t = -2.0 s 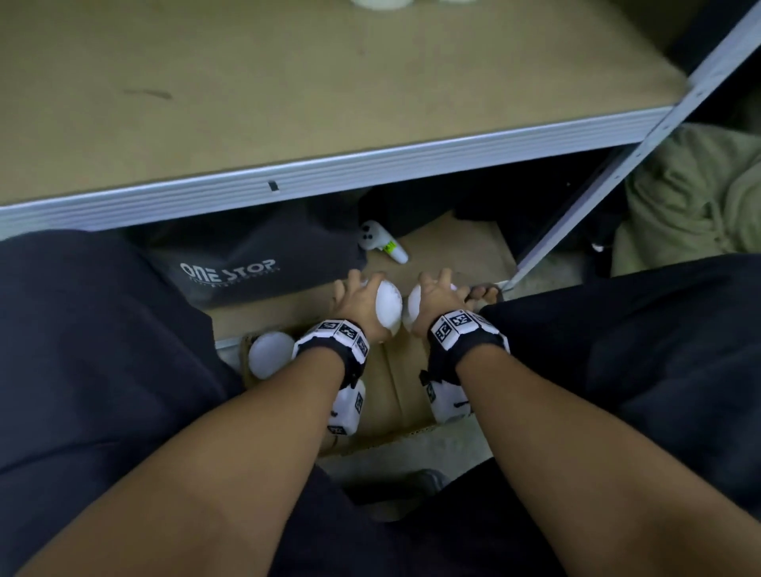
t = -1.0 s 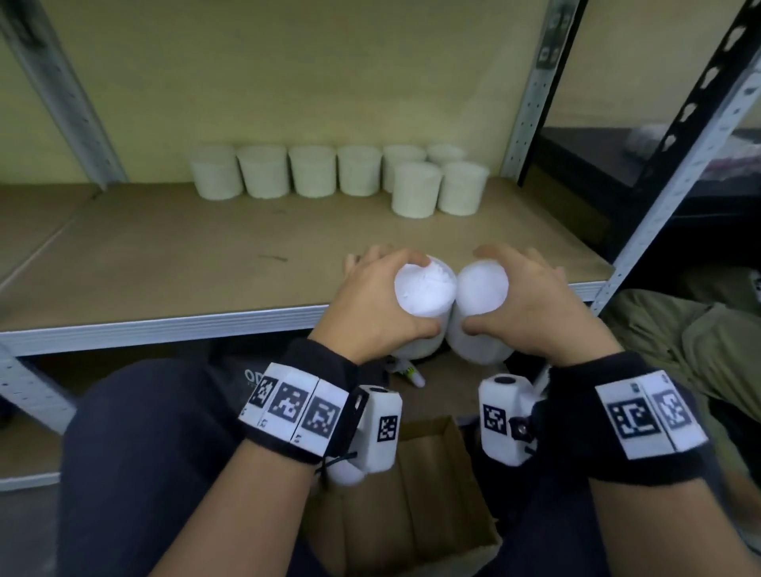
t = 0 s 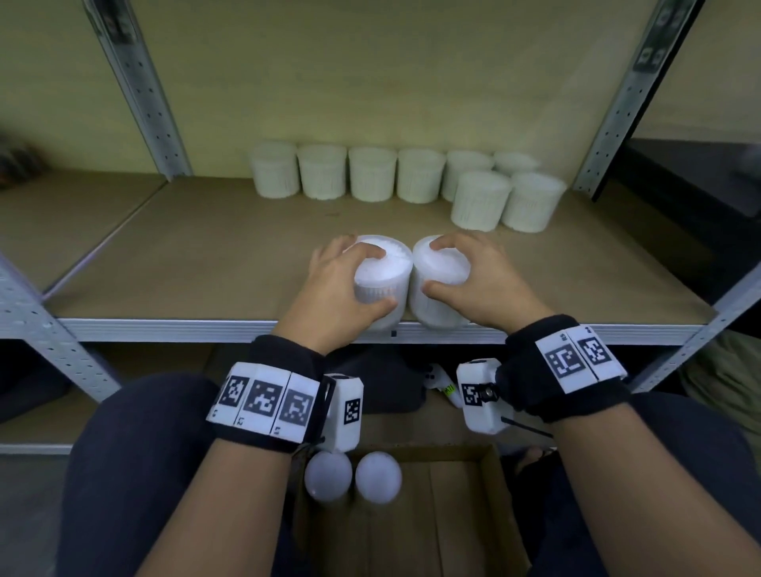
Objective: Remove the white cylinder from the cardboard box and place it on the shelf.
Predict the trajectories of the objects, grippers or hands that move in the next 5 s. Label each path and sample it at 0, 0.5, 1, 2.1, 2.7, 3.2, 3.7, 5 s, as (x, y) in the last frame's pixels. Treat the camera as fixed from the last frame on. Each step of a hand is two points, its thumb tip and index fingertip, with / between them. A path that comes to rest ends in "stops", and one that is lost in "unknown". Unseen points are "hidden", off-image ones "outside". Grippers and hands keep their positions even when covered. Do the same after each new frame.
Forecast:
white cylindrical tub: (382, 281) (384, 283) (387, 267) (384, 200) (378, 195) stops
white cylindrical tub: (439, 281) (441, 282) (438, 261) (426, 200) stops
left hand: (394, 299)/(385, 253) (383, 278)/(391, 266) (384, 258)/(395, 251) (383, 180)/(390, 179) (381, 209)/(376, 180) (372, 302)/(370, 280) (339, 403)/(335, 393) (332, 486)/(335, 453)
right hand: (424, 287)/(430, 247) (454, 282)/(444, 266) (458, 254)/(446, 246) (435, 187)/(431, 187) (425, 225)/(428, 180) (405, 315)/(396, 302) (378, 409)/(378, 395) (367, 494)/(367, 463)

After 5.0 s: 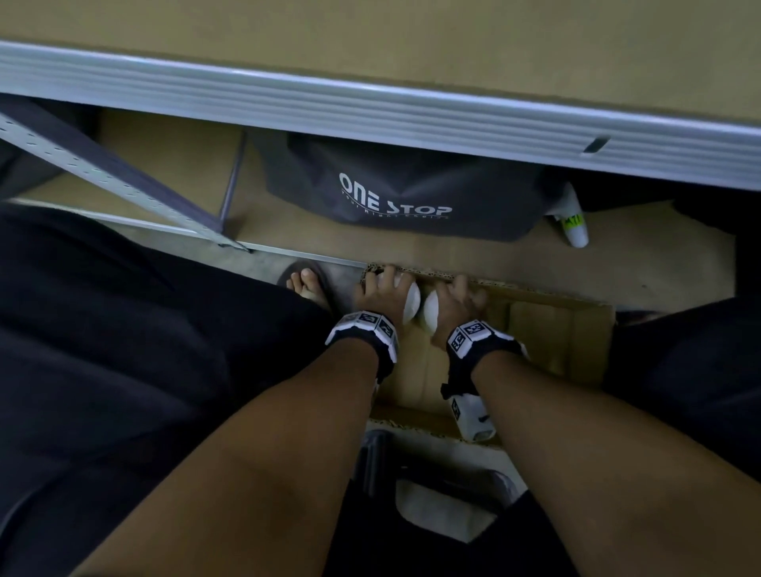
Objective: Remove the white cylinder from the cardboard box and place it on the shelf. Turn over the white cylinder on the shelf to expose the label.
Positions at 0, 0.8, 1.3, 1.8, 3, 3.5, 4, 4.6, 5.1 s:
white cylindrical tub: (407, 302) (417, 295) (465, 277) (529, 224) outside outside outside outside outside
white cylindrical tub: (435, 312) (446, 293) (529, 281) outside outside outside outside outside outside
left hand: (395, 316)/(401, 279) (407, 316)/(422, 263) (441, 336)/(490, 222) (541, 358)/outside unknown
right hand: (435, 329)/(439, 295) (452, 308)/(452, 255) (522, 341)/(529, 229) unknown

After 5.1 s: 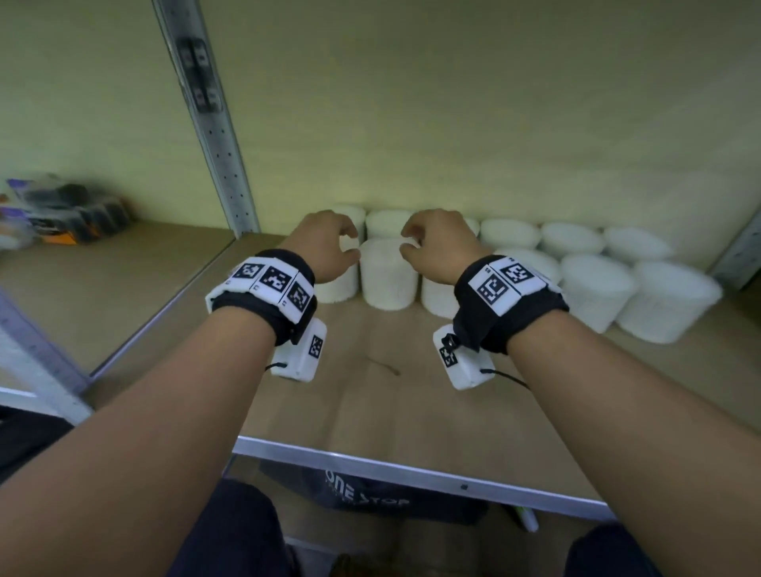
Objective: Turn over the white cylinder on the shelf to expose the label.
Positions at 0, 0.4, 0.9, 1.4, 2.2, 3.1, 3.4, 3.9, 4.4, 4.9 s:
left hand: (360, 249)/(355, 232) (539, 236)/(527, 218) (633, 277)/(606, 258) stops
right hand: (404, 242)/(403, 232) (579, 233)/(578, 227) (660, 278)/(672, 271) (661, 280)/(671, 270) (657, 279)/(684, 269) (659, 282)/(682, 268) (695, 287)/(660, 268) (657, 280)/(685, 267) (670, 277)/(670, 254) (670, 288)/(665, 265)

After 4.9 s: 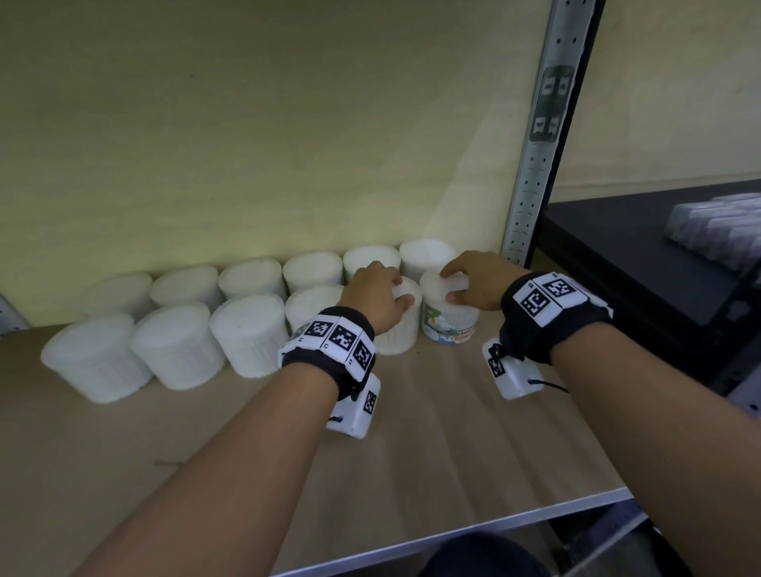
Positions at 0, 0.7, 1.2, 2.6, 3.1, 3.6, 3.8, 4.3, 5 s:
white cylindrical tub: (397, 318) (395, 316) (394, 318) (393, 317) (393, 317) (402, 348) (409, 371) (435, 437) (442, 452)
white cylindrical tub: (449, 308) (448, 307) (448, 308) (449, 308) (450, 309) (465, 338) (477, 360) (518, 423) (528, 435)
left hand: (412, 295)/(398, 280) (401, 275)/(395, 259) (404, 299)/(403, 276) (410, 302)/(397, 279) (407, 307)/(400, 283) (419, 337)/(412, 308) (431, 363)/(422, 329) (467, 437)/(457, 388) (462, 428)/(458, 393)
right hand: (444, 296)/(443, 272) (445, 295)/(444, 271) (445, 295)/(444, 270) (446, 295)/(445, 272) (446, 297)/(446, 273) (463, 328)/(461, 299) (477, 352)/(472, 318) (517, 415)/(506, 367) (517, 424)/(507, 375)

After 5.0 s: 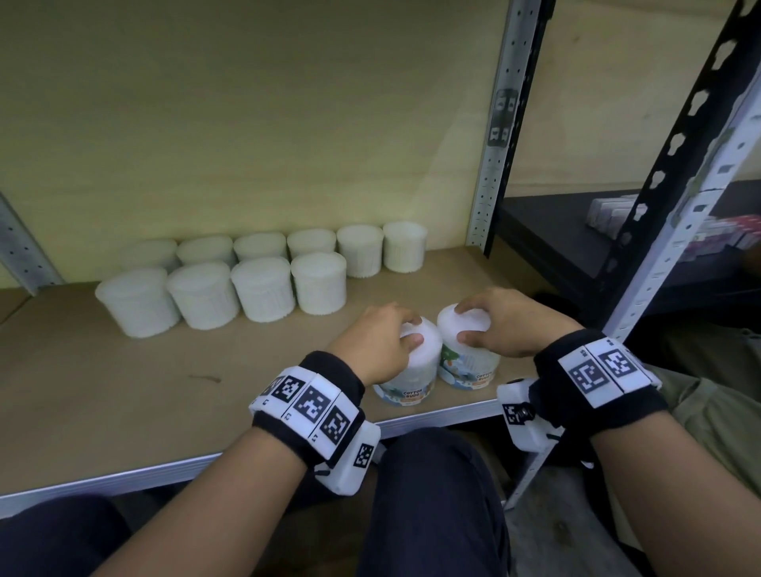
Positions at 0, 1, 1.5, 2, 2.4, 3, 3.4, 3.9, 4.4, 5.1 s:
white cylindrical tub: (409, 364) (388, 363) stops
white cylindrical tub: (468, 347) hidden hidden hidden (483, 324) stops
left hand: (421, 333)/(420, 315) (267, 265)/(258, 251) (271, 269)/(262, 255) (271, 270)/(262, 257) (270, 271)/(262, 258) (271, 271)/(263, 258) (271, 271)/(264, 258) (271, 271)/(264, 258) (272, 271)/(265, 258) (254, 275)/(277, 258)
right hand: (459, 334)/(456, 307) (296, 266)/(319, 254) (310, 271)/(315, 251) (296, 268)/(321, 250) (319, 267)/(303, 253) (315, 270)/(305, 252) (302, 266)/(325, 251) (319, 270)/(314, 250) (317, 261)/(306, 250) (306, 273)/(308, 252)

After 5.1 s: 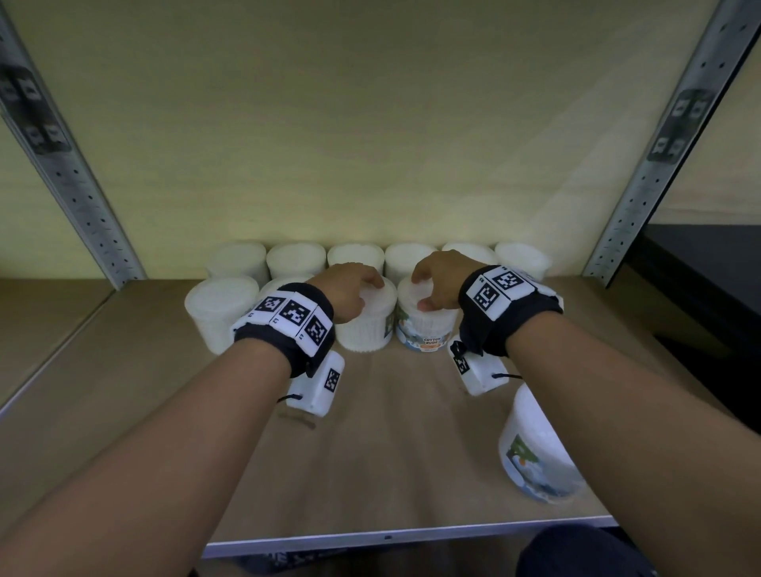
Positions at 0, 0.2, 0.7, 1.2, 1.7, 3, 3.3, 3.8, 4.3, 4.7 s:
white cylindrical tub: (367, 316) (368, 316) (369, 316) (370, 318) (367, 317) (369, 349) (364, 393) (369, 460) (376, 469) (372, 464)
white cylindrical tub: (424, 316) (426, 316) (426, 316) (427, 315) (425, 317) (429, 352) (433, 396) (458, 463) (470, 475) (468, 472)
left hand: (356, 300)/(380, 280) (363, 293)/(375, 276) (373, 298)/(368, 277) (385, 295)/(365, 279) (352, 299)/(380, 282) (381, 332)/(373, 304) (378, 377)/(372, 347) (390, 440)/(380, 401) (400, 448)/(391, 407) (343, 394)/(343, 359)
right hand: (417, 304)/(416, 275) (417, 304)/(416, 276) (417, 304)/(417, 276) (417, 305)/(416, 277) (418, 305)/(417, 276) (421, 343)/(424, 310) (424, 389)/(426, 348) (446, 455)/(442, 399) (460, 463)/(451, 408) (408, 394)/(410, 362)

